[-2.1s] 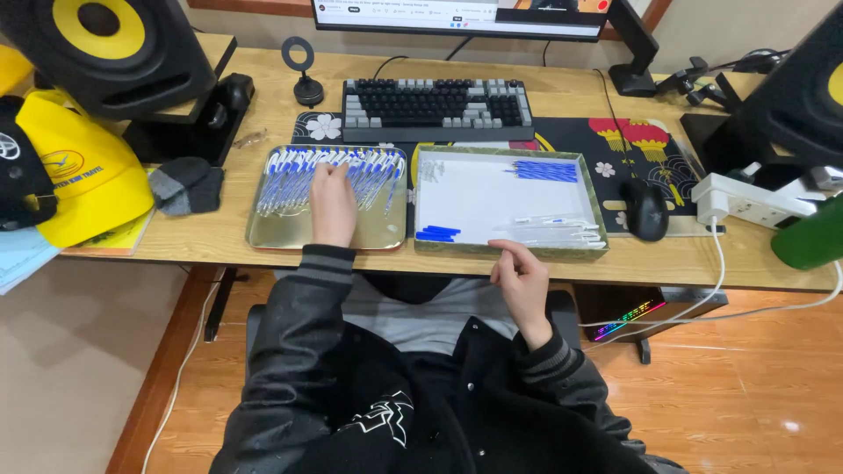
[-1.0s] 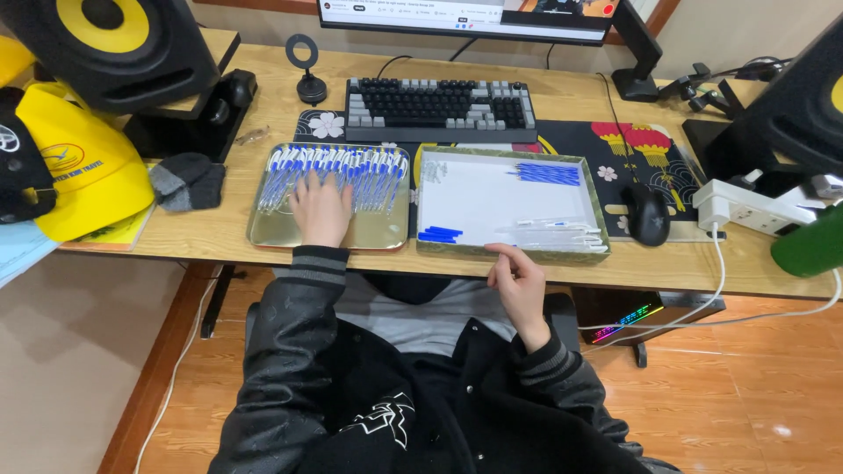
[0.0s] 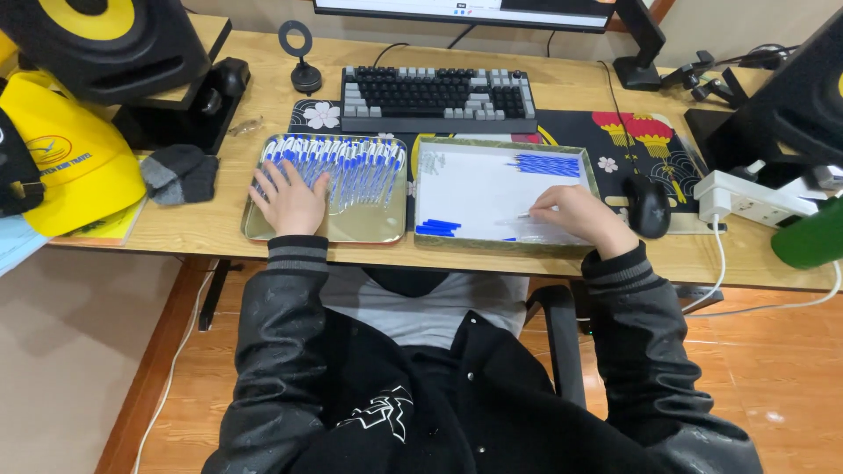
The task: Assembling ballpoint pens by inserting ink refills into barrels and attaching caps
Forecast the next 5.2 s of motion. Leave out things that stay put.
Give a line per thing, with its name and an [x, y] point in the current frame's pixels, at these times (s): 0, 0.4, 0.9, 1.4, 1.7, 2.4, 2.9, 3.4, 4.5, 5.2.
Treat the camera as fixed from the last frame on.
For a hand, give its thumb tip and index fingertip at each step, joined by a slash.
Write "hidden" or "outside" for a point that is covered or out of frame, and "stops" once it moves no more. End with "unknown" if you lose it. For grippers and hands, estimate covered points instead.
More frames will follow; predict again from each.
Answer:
clear pen barrel with white clip: [537, 215] [539, 213] [536, 189] [434, 210] [407, 213] [409, 216] [408, 215] [410, 218] [411, 227] [420, 231]
left hand: [326, 171]/[285, 165] [337, 174]/[297, 166] [362, 184]/[331, 165] [441, 225]/[449, 205] [408, 227]/[407, 210] [411, 229]/[409, 215] [411, 228]/[408, 215] [413, 231]/[410, 217] [416, 239]/[409, 223] [422, 243]/[419, 228]
right hand: [531, 213]/[525, 212] [535, 215]/[530, 205] [535, 193]/[527, 187] [444, 205]/[434, 197] [440, 204]/[432, 188] [441, 188]/[424, 181] [437, 191]/[429, 189] [442, 196]/[437, 194] [425, 241]/[422, 238] [442, 212]/[438, 205]

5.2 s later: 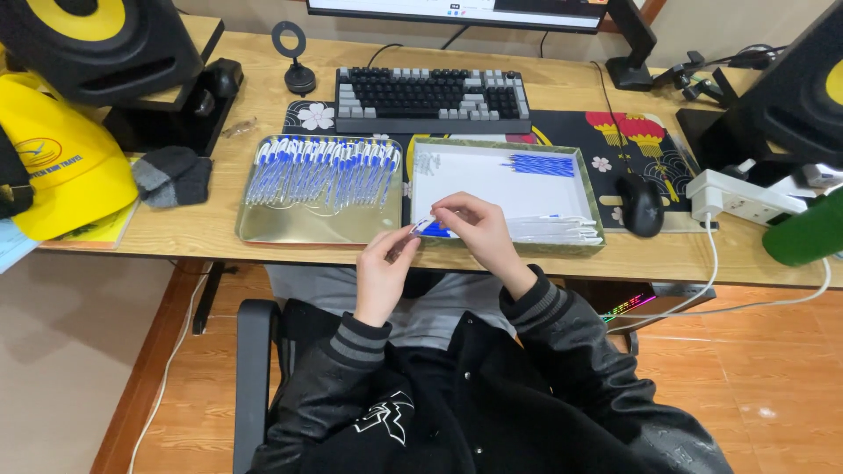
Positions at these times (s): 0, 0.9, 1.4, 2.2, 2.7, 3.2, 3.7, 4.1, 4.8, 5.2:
thin blue ink refill: hidden hidden hidden [535, 156] [510, 179] [481, 178] [459, 188] [420, 220] hidden hidden
right hand: [437, 211]/[432, 204] [517, 174]/[517, 174] [534, 176]/[537, 176] [530, 156]/[531, 140] [507, 185]/[500, 169] [481, 181]/[478, 163] [455, 192]/[452, 174] [437, 207]/[426, 196] [436, 224]/[433, 220] [449, 209]/[445, 201]

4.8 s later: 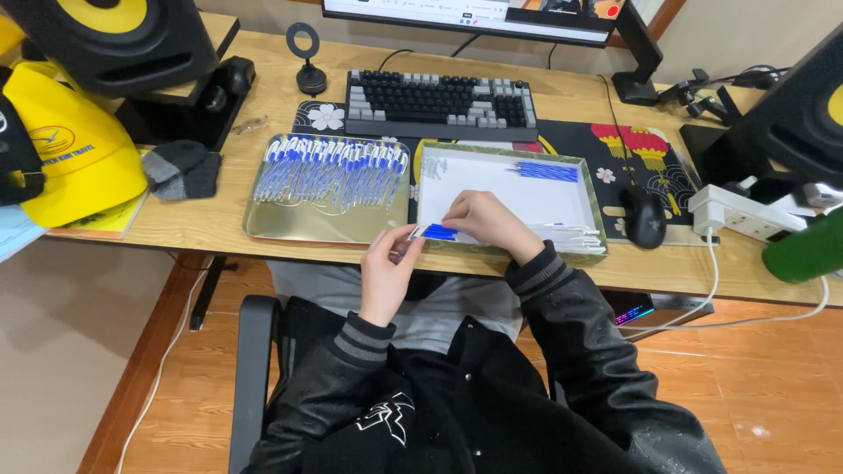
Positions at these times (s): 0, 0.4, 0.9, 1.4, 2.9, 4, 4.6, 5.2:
clear pen barrel with white clip: [412, 234] [412, 237] [413, 236] [421, 242] [429, 246] [435, 249] stops
blue pen cap: hidden [449, 207] [451, 206] [455, 214] [461, 233] [459, 243] stops
left hand: [423, 241]/[417, 229] [423, 241]/[417, 228] [425, 241]/[417, 229] [430, 248]/[424, 236] [432, 250]/[432, 242] stops
right hand: [441, 226]/[439, 223] [455, 212]/[451, 204] [452, 206]/[441, 198] [455, 208]/[447, 209] [453, 236]/[445, 230] [448, 248]/[444, 241] [445, 252]/[442, 226] [466, 240]/[464, 233]

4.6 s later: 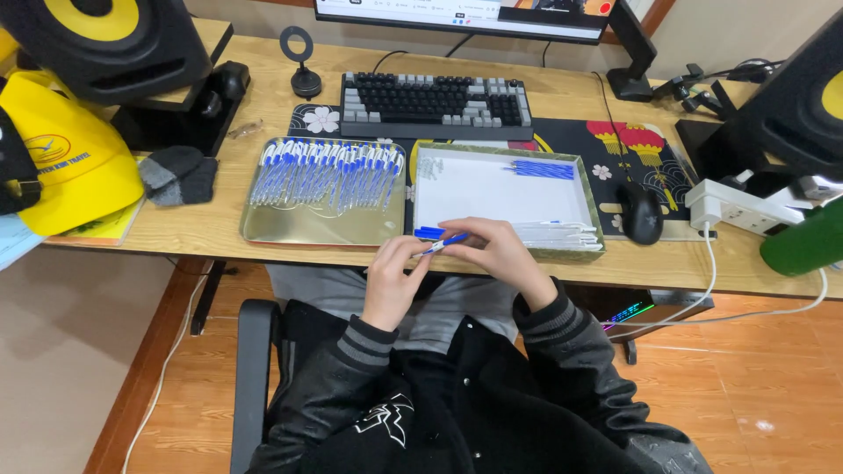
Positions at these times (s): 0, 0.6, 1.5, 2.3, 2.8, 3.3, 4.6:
clear pen barrel with white clip: [433, 248] [433, 247] [443, 264] [442, 258] [440, 256] [441, 253] [444, 261]
blue pen cap: [454, 240] [451, 239] [461, 257] [466, 251] [460, 250] [463, 248] [467, 256]
left hand: [430, 253]/[431, 247] [428, 254]/[430, 245] [441, 269]/[444, 262] [438, 265]/[436, 247] [433, 263]/[436, 251] [433, 261]/[434, 246] [440, 268]/[438, 257]
right hand: [442, 252]/[438, 225] [462, 239]/[460, 232] [469, 258]/[463, 250] [471, 258]/[463, 244] [486, 258]/[465, 260] [473, 270]/[466, 246] [492, 258]/[464, 265]

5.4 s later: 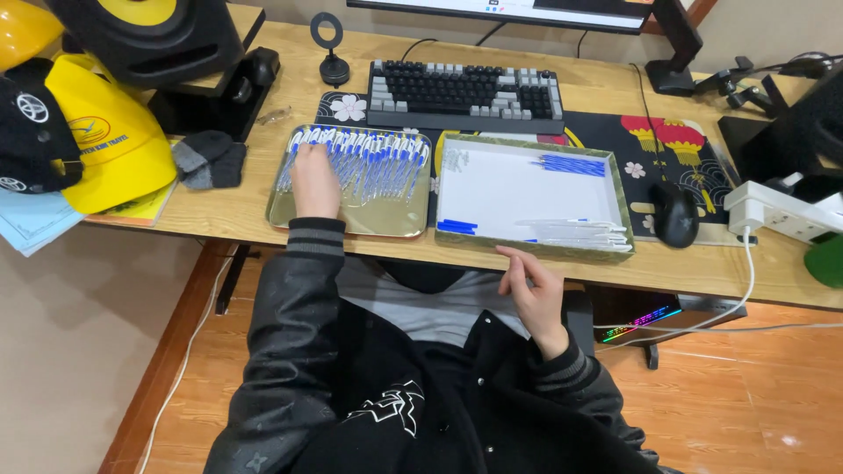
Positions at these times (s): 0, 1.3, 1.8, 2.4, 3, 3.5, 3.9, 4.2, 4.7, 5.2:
clear pen barrel with white clip: hidden [585, 214] [586, 212] [479, 237] [432, 228] [429, 228] [433, 231] [433, 230] [433, 233] [437, 237]
left hand: [321, 163]/[326, 154] [392, 205]/[397, 197] [413, 219]/[419, 211] [477, 242]/[479, 216] [433, 238]/[426, 223] [432, 240]/[423, 223] [435, 240]/[427, 228] [434, 240]/[427, 228] [432, 242]/[428, 230] [438, 246]/[435, 236]
right hand: [516, 259]/[498, 246] [570, 219]/[567, 215] [574, 220]/[570, 211] [489, 242]/[480, 237] [471, 180]/[465, 179] [467, 161]/[465, 157] [466, 152]/[469, 151] [466, 152]/[469, 156] [470, 159]/[469, 153] [469, 165]/[466, 152]

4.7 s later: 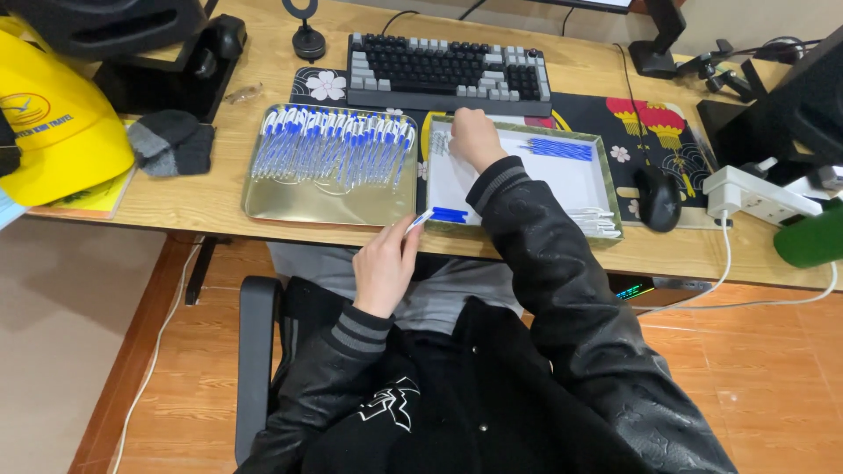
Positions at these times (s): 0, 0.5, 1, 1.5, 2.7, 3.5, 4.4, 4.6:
clear pen barrel with white clip: [420, 221] [424, 226] [420, 220] [428, 237] [448, 253] stops
small metal spring: hidden [451, 136] [487, 129] [476, 186] [467, 246] hidden hidden hidden
left hand: [419, 231]/[415, 218] [425, 235]/[422, 224] [416, 232]/[419, 220] [437, 240]/[434, 234] [456, 259]/[443, 255] stops
right hand: [454, 142]/[453, 136] [453, 148]/[450, 135] [498, 137]/[488, 126] [475, 187]/[474, 181] [469, 247]/[466, 244] [514, 187]/[507, 174] [566, 152]/[564, 157] [570, 154]/[568, 159]

